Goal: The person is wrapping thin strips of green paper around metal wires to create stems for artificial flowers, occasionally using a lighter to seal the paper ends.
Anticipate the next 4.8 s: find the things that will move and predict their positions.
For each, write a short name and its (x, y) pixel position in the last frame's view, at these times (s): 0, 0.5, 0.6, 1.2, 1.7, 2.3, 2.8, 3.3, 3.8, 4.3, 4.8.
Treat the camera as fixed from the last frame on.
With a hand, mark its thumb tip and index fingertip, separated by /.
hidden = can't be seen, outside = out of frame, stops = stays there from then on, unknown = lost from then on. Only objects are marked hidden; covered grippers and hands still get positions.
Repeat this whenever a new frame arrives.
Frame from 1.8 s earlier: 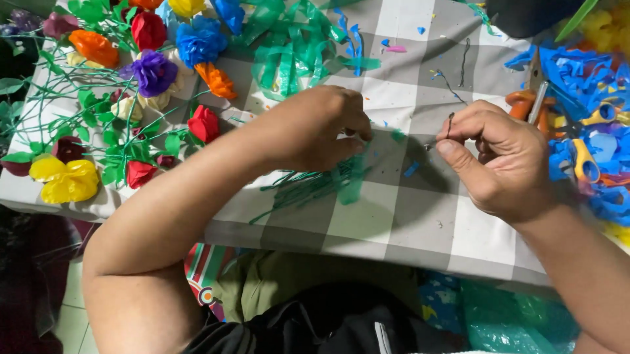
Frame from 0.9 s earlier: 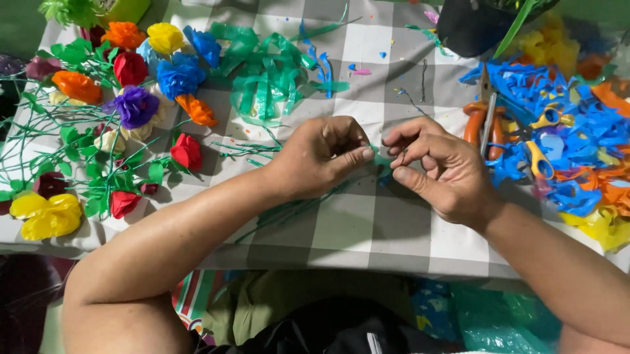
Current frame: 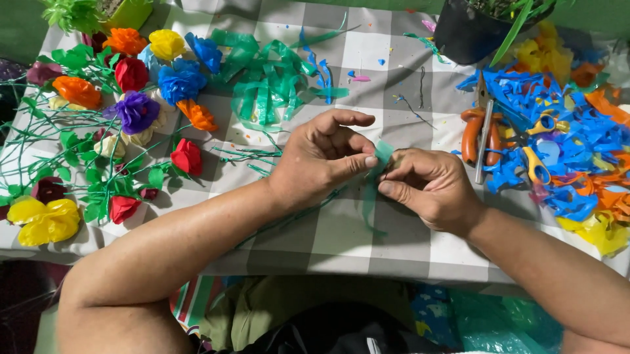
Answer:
translucent green strip: (371, 185) (353, 187) (351, 189) (349, 191) (348, 192) (357, 188) (358, 189) (352, 196) stops
left hand: (377, 163)/(372, 119) (368, 154)/(367, 121) (369, 154)/(368, 121) (368, 160)/(368, 128) (367, 165)/(368, 131) (372, 167)/(369, 133) (376, 171)/(379, 138) (381, 170)/(374, 143) (381, 169)/(372, 143) (386, 176)/(377, 149) (382, 167)/(370, 141)
right hand: (380, 186)/(391, 188) (391, 175)/(396, 176) (389, 175)/(395, 176) (390, 166)/(400, 170) (397, 168)/(405, 176) (394, 168)/(404, 180) (396, 170)/(408, 180) (395, 175)/(404, 185) (389, 179)/(396, 193) (384, 185)/(398, 196) (381, 186)/(392, 200)

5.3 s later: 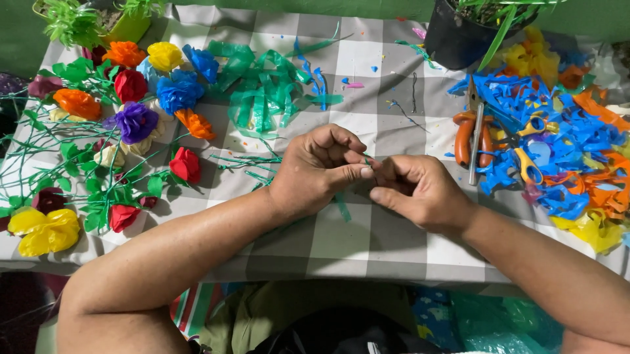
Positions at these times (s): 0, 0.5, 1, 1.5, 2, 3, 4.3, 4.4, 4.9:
translucent green strip: (342, 200) (338, 203) (339, 204) (339, 206) (341, 207) (372, 167) (371, 163) stops
left hand: (375, 172)/(366, 149) (378, 173)/(367, 150) (377, 174)/(370, 152) (381, 176)/(374, 171) (380, 174)/(373, 175) (380, 173)/(380, 177) (378, 174)/(371, 176) stops
right hand: (369, 189)/(384, 196) (374, 190)/(390, 199) (365, 197)/(366, 204) (375, 196)/(376, 210) (369, 193)/(388, 201) (375, 191)/(391, 200) (373, 189)/(388, 200) (372, 190)/(391, 199) (370, 192)/(388, 204)

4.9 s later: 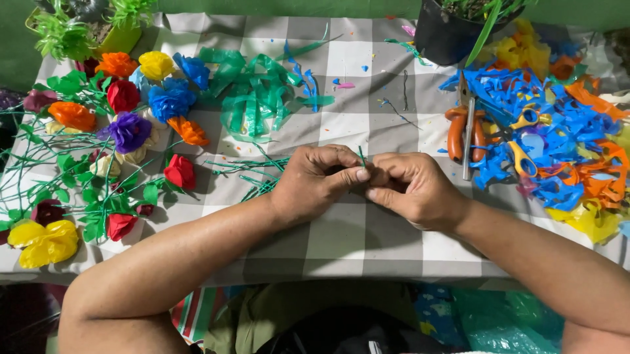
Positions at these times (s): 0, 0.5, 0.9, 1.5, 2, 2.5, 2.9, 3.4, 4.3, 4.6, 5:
thin metal wire stem: (365, 166) (363, 167) (364, 169) (376, 191) (377, 184) (372, 181) (377, 185) (380, 181) (381, 171) (383, 166) (380, 172)
translucent green strip: (363, 160) (360, 161) (362, 163) (377, 187) (377, 183) (373, 175) (378, 182) (379, 183) (381, 171) (371, 185) (380, 172)
left hand: (369, 175)/(364, 177) (370, 176)/(363, 179) (372, 182)/(365, 186) (382, 200)/(376, 201) (378, 195)/(378, 197) (373, 188)/(374, 189) (380, 193)/(381, 194) (379, 191)/(381, 197) (378, 182)/(374, 202) (350, 191)/(377, 201) (376, 191)/(370, 193)
right hand: (362, 190)/(380, 201) (368, 188)/(384, 200) (364, 197)/(376, 195) (380, 177)/(375, 187) (378, 167)/(378, 181) (374, 172)/(369, 178) (377, 172)/(386, 183) (377, 169)/(386, 179) (374, 172)/(373, 180) (372, 172)/(372, 181) (369, 172)/(377, 187)

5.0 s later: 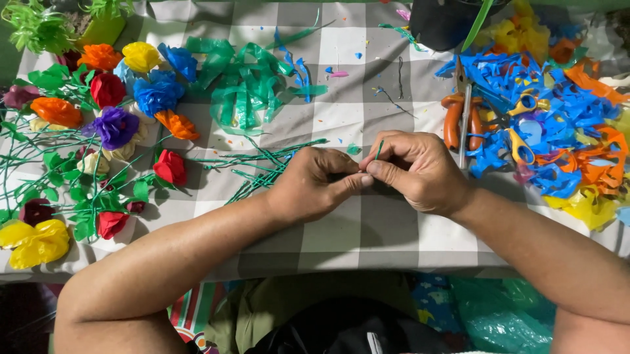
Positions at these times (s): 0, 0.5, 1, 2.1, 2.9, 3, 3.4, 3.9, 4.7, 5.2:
thin metal wire stem: (375, 161) (373, 160) (381, 157) (385, 154) (379, 149) (385, 153) (376, 155) (382, 155) (377, 149) (339, 129)
translucent green strip: (375, 161) (373, 160) (374, 166) (374, 169) (379, 149) (385, 153) (376, 155) (382, 155) (377, 149) (339, 129)
left hand: (371, 181)/(365, 183) (369, 174)/(372, 180) (369, 174)/(374, 183) (370, 176)/(372, 187) (368, 172)/(369, 189) (368, 169)/(367, 188) (368, 172)/(366, 190) (372, 175)/(368, 189) (356, 172)/(358, 176) (305, 143)/(304, 147)
right hand: (363, 162)/(372, 176) (370, 164)/(372, 171) (375, 151)/(390, 167) (374, 154)/(387, 165) (365, 166)/(361, 169) (370, 160)/(370, 166) (356, 163)/(369, 172) (364, 158)/(383, 173) (360, 151)/(376, 166) (409, 108)/(422, 117)

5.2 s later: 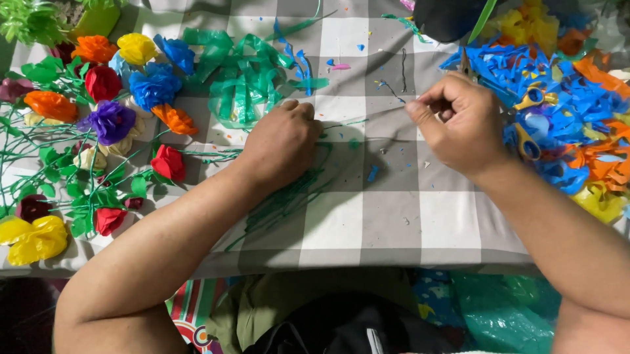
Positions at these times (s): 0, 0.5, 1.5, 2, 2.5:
left hand: (305, 138)/(304, 142) (303, 135)/(326, 94) (346, 234)/(370, 195) (355, 258)/(396, 255) (362, 270)/(399, 268)
right hand: (412, 103)/(425, 112) (415, 106)/(427, 108) (357, 238)/(386, 231) unknown

